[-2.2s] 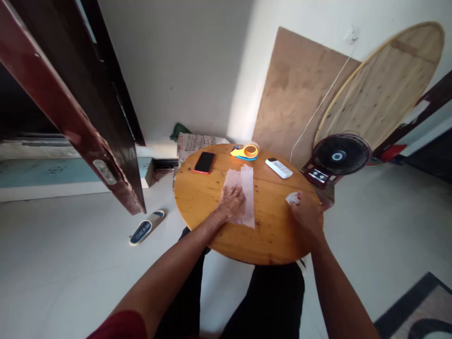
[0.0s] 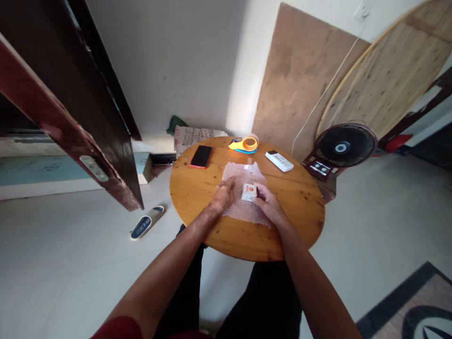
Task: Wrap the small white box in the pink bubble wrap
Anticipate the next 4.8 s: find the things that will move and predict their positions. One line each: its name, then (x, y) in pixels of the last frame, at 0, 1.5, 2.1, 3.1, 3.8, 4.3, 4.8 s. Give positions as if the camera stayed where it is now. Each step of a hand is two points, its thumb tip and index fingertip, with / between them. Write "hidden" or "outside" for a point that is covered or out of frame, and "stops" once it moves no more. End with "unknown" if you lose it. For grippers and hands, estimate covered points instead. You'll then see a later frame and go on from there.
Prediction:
left hand: (233, 192)/(237, 178) (239, 222)/(243, 212) (240, 211)/(243, 213) (248, 195)/(250, 195) (249, 198)/(247, 198) stops
right hand: (252, 198)/(252, 184) (265, 189)/(263, 179) (263, 188)/(256, 184) (260, 195)/(258, 182) (259, 200)/(256, 200) (259, 200)/(256, 199) (260, 197)/(259, 194)

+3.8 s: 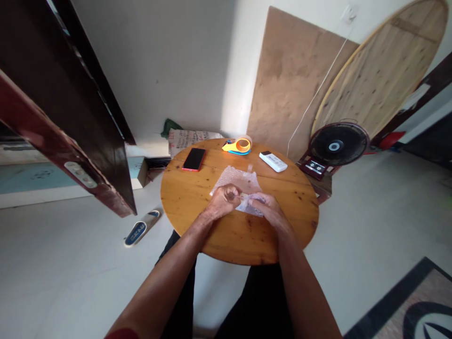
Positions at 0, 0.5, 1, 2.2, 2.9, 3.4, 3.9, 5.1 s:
left hand: (240, 200)/(238, 201) (244, 201)/(239, 201) (243, 199)/(240, 198) (241, 202)/(239, 202) (226, 218)/(232, 216) (226, 218)/(229, 215) (237, 197)/(234, 197) (243, 202)/(237, 198)
right hand: (250, 202)/(248, 201) (250, 201)/(248, 201) (251, 199)/(251, 196) (265, 187)/(257, 194) (243, 209)/(240, 197) (245, 204)/(243, 190) (259, 199)/(253, 188) (252, 206)/(254, 207)

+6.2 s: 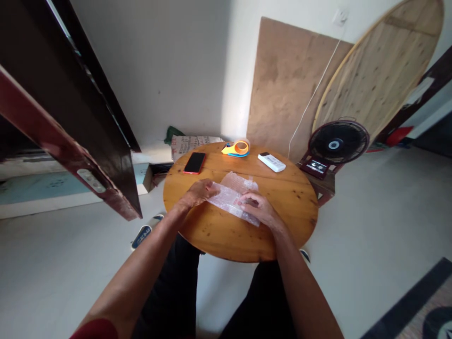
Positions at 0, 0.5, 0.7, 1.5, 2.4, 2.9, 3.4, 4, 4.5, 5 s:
left hand: (218, 191)/(213, 192) (221, 196)/(214, 198) (221, 198)/(218, 199) (228, 193)/(226, 196) (225, 197)/(224, 198) (230, 194)/(229, 196) (225, 194)/(225, 198) (228, 201)/(224, 200) (232, 193)/(232, 197) (235, 197)/(227, 200)

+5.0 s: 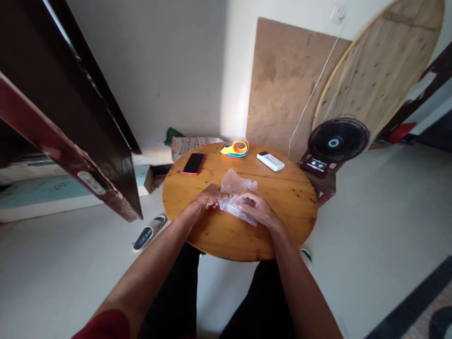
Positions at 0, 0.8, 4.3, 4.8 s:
left hand: (233, 196)/(225, 199) (229, 195)/(223, 196) (231, 207)/(234, 207) (233, 212)/(239, 207)

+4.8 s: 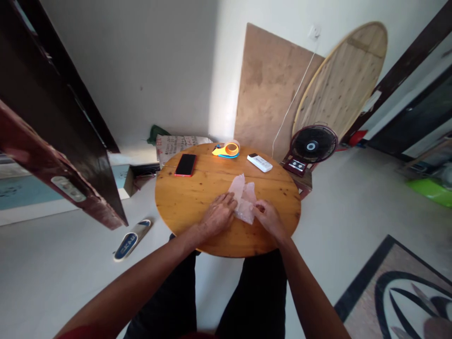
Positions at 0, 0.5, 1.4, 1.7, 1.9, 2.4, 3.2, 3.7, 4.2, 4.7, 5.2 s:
pink bubble wrap sheet: (242, 199) (238, 199) (238, 198) (236, 196) stops
left hand: (231, 213)/(236, 207) (234, 215)/(236, 208) (235, 214)/(238, 212) (236, 213)/(239, 210) (236, 212)/(242, 207) (232, 219)/(241, 211) (236, 204)/(232, 206) (234, 205)/(232, 204) stops
right hand: (253, 207)/(253, 207) (251, 208)/(251, 211) (247, 203)/(250, 205) (243, 200)/(246, 193) (239, 197)/(243, 190) unknown

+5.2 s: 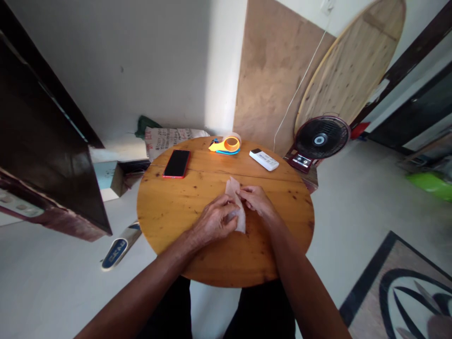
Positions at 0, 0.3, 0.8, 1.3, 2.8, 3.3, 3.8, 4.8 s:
right hand: (237, 191)/(239, 196) (238, 188)/(243, 198) (241, 190)/(241, 199) (239, 190)/(242, 195) (241, 188)/(242, 188) (241, 183)/(240, 185) (245, 184)/(246, 188) (239, 188)/(242, 188)

